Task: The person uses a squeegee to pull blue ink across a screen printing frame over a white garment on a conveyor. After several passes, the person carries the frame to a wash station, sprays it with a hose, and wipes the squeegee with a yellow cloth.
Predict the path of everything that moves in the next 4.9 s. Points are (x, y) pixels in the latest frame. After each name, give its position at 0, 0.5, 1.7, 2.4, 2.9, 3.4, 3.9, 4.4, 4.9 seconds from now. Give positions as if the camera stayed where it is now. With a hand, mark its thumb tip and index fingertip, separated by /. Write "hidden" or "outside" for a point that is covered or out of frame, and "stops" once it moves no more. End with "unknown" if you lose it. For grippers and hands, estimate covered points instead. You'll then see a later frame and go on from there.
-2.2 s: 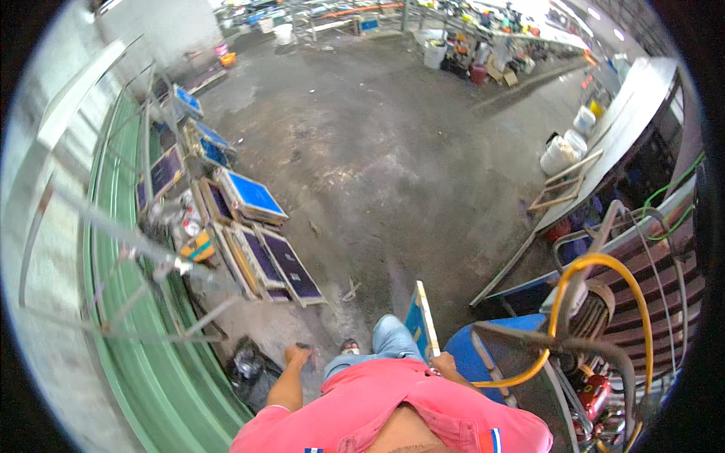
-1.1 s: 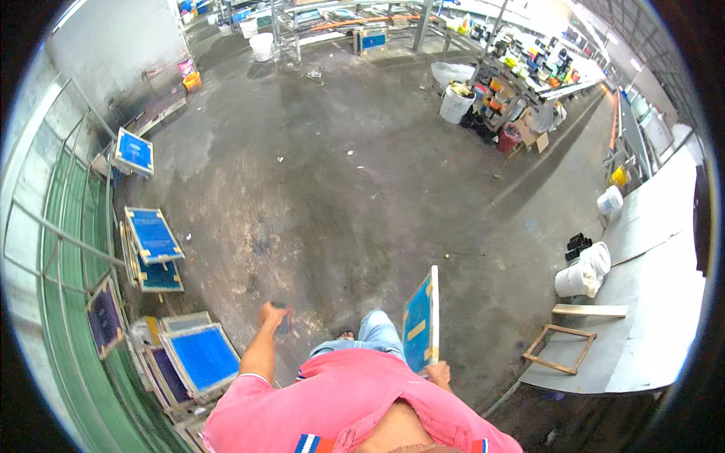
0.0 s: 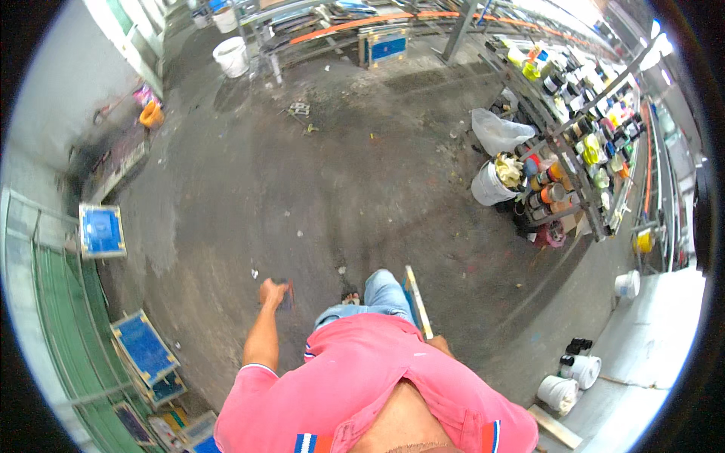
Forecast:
blue screen printing frame: (415, 304) (416, 189) (384, 54) (389, 47) stops
dark squeegee with red stain: (283, 294) (291, 216) (344, 78) (351, 46) (357, 38) (339, 40) (321, 70) (299, 112) (279, 33)
left hand: (285, 288)/(272, 285) (292, 207)/(280, 210) (341, 73)/(334, 77) (348, 42)/(338, 44) (358, 37)/(354, 36) (341, 39)/(331, 39) (337, 105)/(334, 112) (299, 110)/(295, 119) (275, 36)/(272, 39)
right hand: (423, 345)/(428, 345) (434, 202)/(437, 205) (402, 53)/(399, 53) (413, 50)/(415, 53) (445, 63)/(445, 69) (420, 64)/(422, 66) (379, 13)/(378, 16) outside outside

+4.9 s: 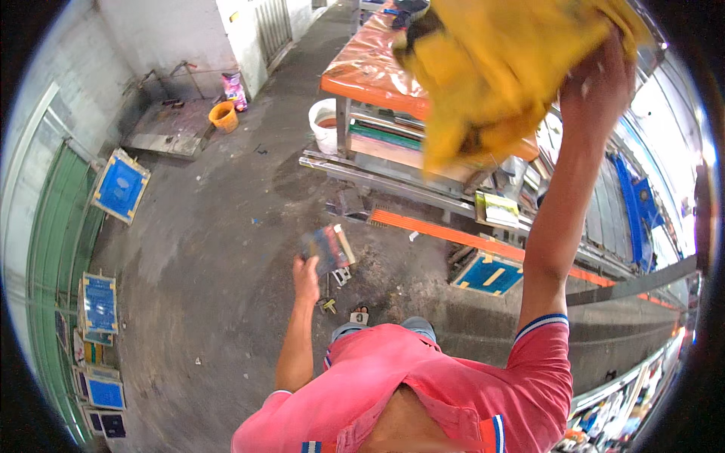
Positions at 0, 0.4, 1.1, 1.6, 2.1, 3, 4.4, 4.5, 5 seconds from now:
dark squeegee with red stain: (328, 249) (405, 260) (567, 274) (574, 289) (557, 282) (525, 269) (563, 262) (566, 260) (582, 280)
yellow cloth: (510, 70) (459, 274) (556, 325) (587, 326) (568, 336) (547, 336) (537, 341) (536, 333) (556, 324)
left hand: (315, 259)/(314, 250) (455, 269)/(458, 244) (558, 293)/(565, 279) (572, 281)/(569, 275) (549, 295)/(554, 295) (533, 276)/(533, 287) (555, 245)/(547, 251) (560, 256)/(552, 252) (574, 285)/(576, 285)
right hand: (595, 47)/(598, 35) (474, 248)/(486, 236) (553, 292)/(574, 282) (594, 290)/(597, 280) (579, 283)/(587, 271) (549, 317)/(566, 303) (555, 318)/(554, 304) (555, 327)/(554, 310) (556, 310)/(560, 295)

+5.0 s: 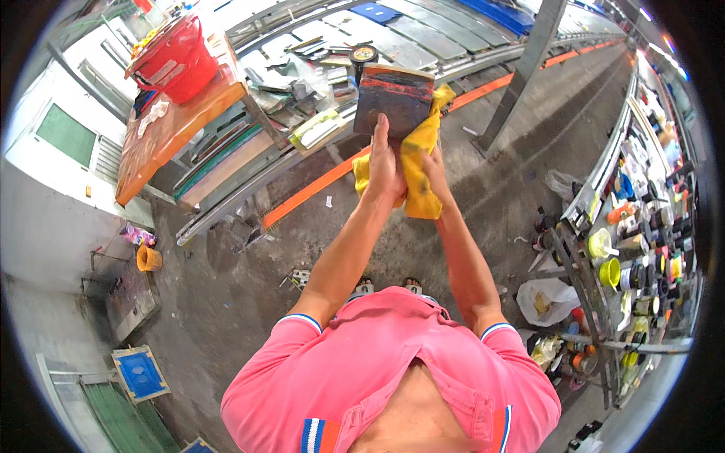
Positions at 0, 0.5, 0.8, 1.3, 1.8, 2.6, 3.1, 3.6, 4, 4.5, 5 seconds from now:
dark squeegee with red stain: (393, 102) (346, 101) (352, 124) (360, 158) (391, 176) (372, 158) (368, 135) (375, 158) (329, 113) (379, 156) (401, 169)
yellow cloth: (419, 159) (396, 160) (420, 169) (383, 232) (411, 176) (418, 172) (390, 200) (407, 156) (406, 202) (419, 165) (405, 148)
left hand: (383, 115)/(399, 110) (399, 147)/(397, 132) (382, 180)/(395, 157) (362, 184)/(372, 158) (389, 187)/(384, 154) (357, 168)/(338, 136) (366, 154)/(349, 136) (373, 153)/(365, 133) (325, 135)/(312, 119) (361, 130)/(389, 123) (357, 145)/(389, 132)
right hand: (415, 147)/(410, 131) (396, 140)/(396, 123) (430, 117)/(427, 111) (394, 192)/(389, 181) (414, 137)/(411, 126) (411, 148)/(405, 125) (403, 142)/(401, 124) (406, 111)/(414, 109) (407, 170)/(408, 163) (451, 116)/(426, 99) (375, 130)/(373, 115)

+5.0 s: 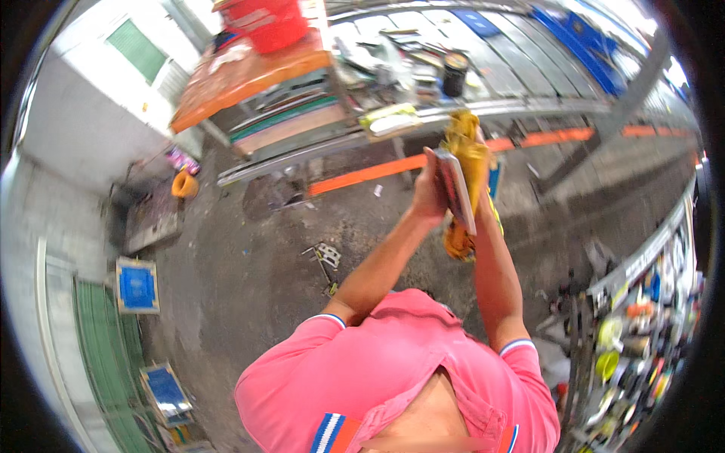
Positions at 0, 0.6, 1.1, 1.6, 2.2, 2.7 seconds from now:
dark squeegee with red stain: (455, 190) (264, 234) (253, 291) (360, 193) (605, 236) (612, 285)
yellow cloth: (466, 170) (344, 188) (208, 67) (208, 67) hidden hidden
left hand: (420, 151)/(456, 149) (259, 221)/(269, 213) (255, 280)/(260, 278) (352, 176)/(365, 181) (605, 218)/(605, 222) (617, 281)/(612, 286)
right hand: (442, 143)/(445, 127) (335, 155)/(334, 142) (229, 112)/(226, 103) (483, 262)/(480, 266) (551, 260)/(548, 261) (609, 253)/(606, 255)

